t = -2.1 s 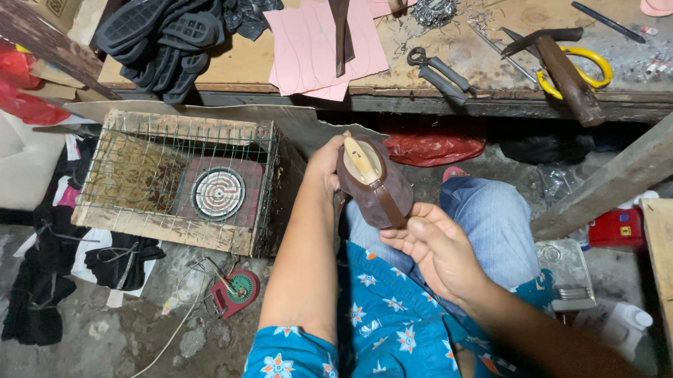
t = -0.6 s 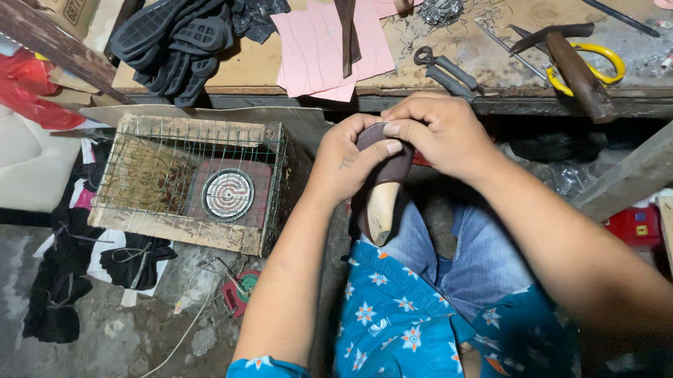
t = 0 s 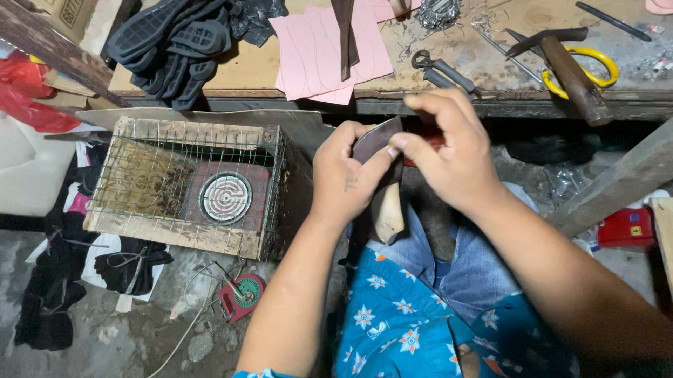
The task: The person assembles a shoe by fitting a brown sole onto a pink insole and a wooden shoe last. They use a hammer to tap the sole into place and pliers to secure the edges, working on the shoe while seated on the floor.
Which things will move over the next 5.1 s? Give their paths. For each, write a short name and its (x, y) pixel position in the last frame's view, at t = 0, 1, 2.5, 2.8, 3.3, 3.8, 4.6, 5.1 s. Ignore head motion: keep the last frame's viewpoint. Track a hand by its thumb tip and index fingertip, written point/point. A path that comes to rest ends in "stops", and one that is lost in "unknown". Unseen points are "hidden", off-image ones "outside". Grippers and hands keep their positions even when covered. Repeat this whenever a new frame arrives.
brown shoe on wooden last with pink insole: (383, 176) (422, 190) (382, 184) (380, 183) (388, 173) (426, 192) (405, 215) (400, 181)
grey-handled pincer pliers: (442, 71) (442, 71) (441, 72) (462, 49) (476, 157) (480, 211) (523, 246) (424, 158)
left hand: (393, 149)/(380, 138) (430, 184)/(393, 117) (380, 165)/(370, 150) (375, 159)/(366, 146) (393, 157)/(380, 141) (437, 194)/(430, 165) (474, 232)/(481, 207) (395, 155)/(395, 124)
right hand: (406, 138)/(409, 118) (428, 164)/(438, 130) (453, 98)/(460, 82) (481, 66)/(483, 62) (471, 178)/(446, 148) (475, 240)/(458, 207) (525, 272)/(539, 266) (427, 178)/(447, 157)

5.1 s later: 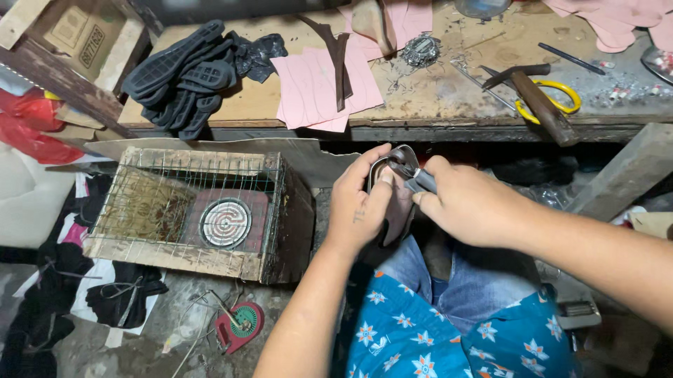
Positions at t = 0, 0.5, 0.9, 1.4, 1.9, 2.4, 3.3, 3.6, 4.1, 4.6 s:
brown shoe on wooden last with pink insole: (394, 200) (378, 192) (371, 193) (368, 196) (366, 198) (374, 196) (378, 196) (386, 197) (383, 199) (424, 249)
grey-handled pincer pliers: (414, 176) (379, 164) (370, 164) (372, 182) (369, 194) (438, 135) (452, 108) stops
wooden-handled hammer: (538, 104) (538, 104) (538, 104) (538, 104) (538, 104) (538, 104) (531, 72) (450, 148) (431, 179) (526, 233)
left hand: (389, 176)/(388, 149) (355, 152)/(359, 137) (345, 148)/(349, 136) (343, 168)/(349, 151) (344, 163)/(351, 156) (348, 162)/(344, 148) (357, 164)/(355, 144) (372, 170)/(372, 146) (381, 180)/(378, 142) (450, 232)/(455, 213)
right hand: (419, 197)/(435, 178) (388, 185)/(400, 168) (376, 180)/(385, 167) (381, 206)/(397, 193) (375, 219)/(395, 205) (441, 160)/(454, 141) (522, 108)/(550, 94) (441, 183)/(438, 161) (454, 179)/(444, 158) (511, 253)/(524, 227)

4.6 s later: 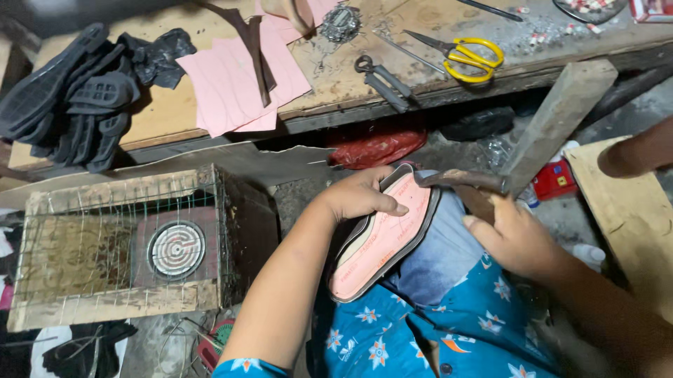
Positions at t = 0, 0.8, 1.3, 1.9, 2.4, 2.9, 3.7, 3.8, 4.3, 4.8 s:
brown shoe on wooden last with pink insole: (383, 233) (391, 230) (355, 200) (341, 210) (323, 204) (343, 211) (358, 240) (365, 250) (374, 253) (381, 186)
wooden-handled hammer: (473, 200) (473, 204) (453, 60) (462, 61) stops
left hand: (403, 211)/(407, 190) (411, 210)/(413, 200) (351, 172)/(342, 145) (298, 184)/(307, 157) (304, 198)/(300, 183) (305, 201)/(313, 195) (316, 219)/(330, 213) (324, 229)/(339, 222) (336, 226)/(392, 216) (406, 202)/(378, 170)
right hand: (465, 219)/(473, 190) (471, 222)/(482, 210) (466, 91)/(473, 65) (375, 195)/(363, 194) (359, 196)/(353, 183) (366, 172)/(356, 171) (375, 193)/(361, 195) (381, 205)/(366, 203) (389, 210)/(377, 207) (423, 117)/(424, 108)

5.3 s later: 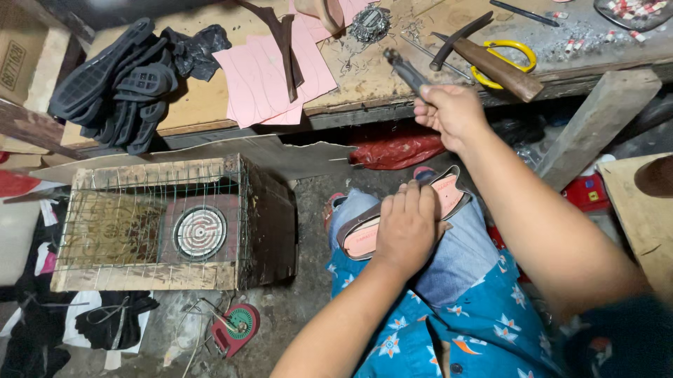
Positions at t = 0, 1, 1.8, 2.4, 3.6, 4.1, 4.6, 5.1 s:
brown shoe on wooden last with pink insole: (400, 214) (398, 218) (395, 221) (407, 215) (425, 201) (367, 220) (368, 233) (386, 217)
grey-handled pincer pliers: (410, 76) (477, 218) (453, 213) (448, 220) (492, 208) (393, 198) (377, 201) (409, 263)
left hand: (447, 225)/(428, 187) (419, 216)/(417, 197) (422, 218)/(419, 198) (424, 212)/(420, 187) (442, 198)/(431, 166) (359, 231)/(344, 204) (358, 247)/(353, 221) (367, 257)/(366, 231)
right hand: (423, 90)/(419, 93) (485, 230)/(452, 216) (455, 228)/(457, 206) (458, 238)/(468, 223) (459, 223)/(474, 200) (385, 213)/(385, 187) (378, 220)/(369, 203) (410, 281)/(403, 254)

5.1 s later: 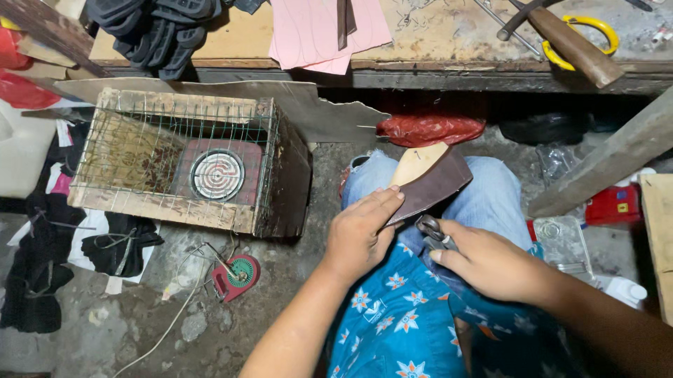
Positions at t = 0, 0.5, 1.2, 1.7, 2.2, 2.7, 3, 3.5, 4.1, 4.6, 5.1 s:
brown shoe on wooden last with pink insole: (425, 185) (424, 186) (420, 182) (419, 183) (423, 184) (412, 184) (389, 187) (376, 187) (375, 167) (377, 179) (365, 168)
grey-handled pincer pliers: (439, 236) (430, 222) (406, 205) (404, 208) (402, 210) (412, 211) (469, 185) (435, 201) (449, 199) (443, 195) (390, 254)
left hand: (396, 223)/(401, 196) (395, 222)/(395, 195) (381, 201)/(381, 179) (388, 190)/(389, 176) (387, 210)/(386, 174) (371, 213)/(372, 178) (328, 171)/(324, 165) (359, 188)/(371, 182) (349, 156)/(372, 144) (353, 159)/(374, 152) (334, 147)/(359, 142)
right hand: (434, 255)/(429, 228) (427, 239)/(436, 217) (418, 229)/(424, 213) (415, 230)/(419, 217) (405, 224)/(413, 210) (415, 220)/(425, 202) (461, 159)/(462, 161) (416, 223)/(418, 204) (425, 216)/(428, 191) (415, 207)/(422, 186) (390, 272)/(385, 239)

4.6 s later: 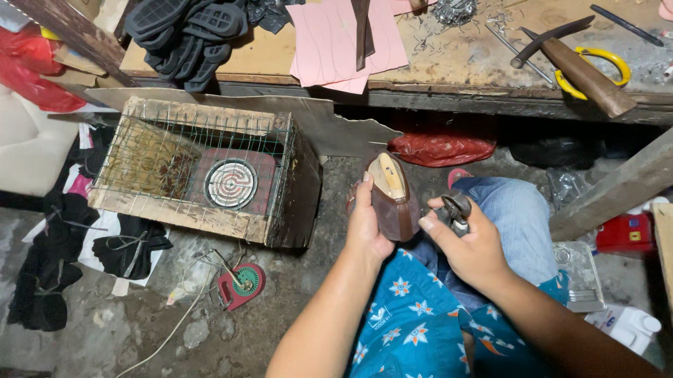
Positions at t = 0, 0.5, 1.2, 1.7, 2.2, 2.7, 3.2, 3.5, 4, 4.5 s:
brown shoe on wooden last with pink insole: (389, 195) (377, 185) (394, 208) (399, 212) (405, 209) (380, 180) (375, 179) (375, 181) (381, 172) (379, 195)
grey-handled pincer pliers: (455, 215) (400, 271) (411, 272) stops
left hand: (366, 176)/(387, 169) (348, 163)/(373, 159) (375, 180)/(397, 174) (383, 185)/(403, 182) (386, 182)/(408, 176) (347, 167)/(375, 154) (347, 166)/(370, 155) (345, 168)/(369, 157) (373, 183)/(377, 166) (361, 169)/(359, 144)
right hand: (426, 226)/(434, 205) (399, 289)/(395, 255) (413, 241)/(399, 187) (413, 245)/(406, 200) (415, 253)/(411, 189) (418, 225)/(414, 226) (412, 227)/(410, 231) (408, 230)/(407, 233) (428, 215)/(429, 194) (420, 221)/(407, 222)

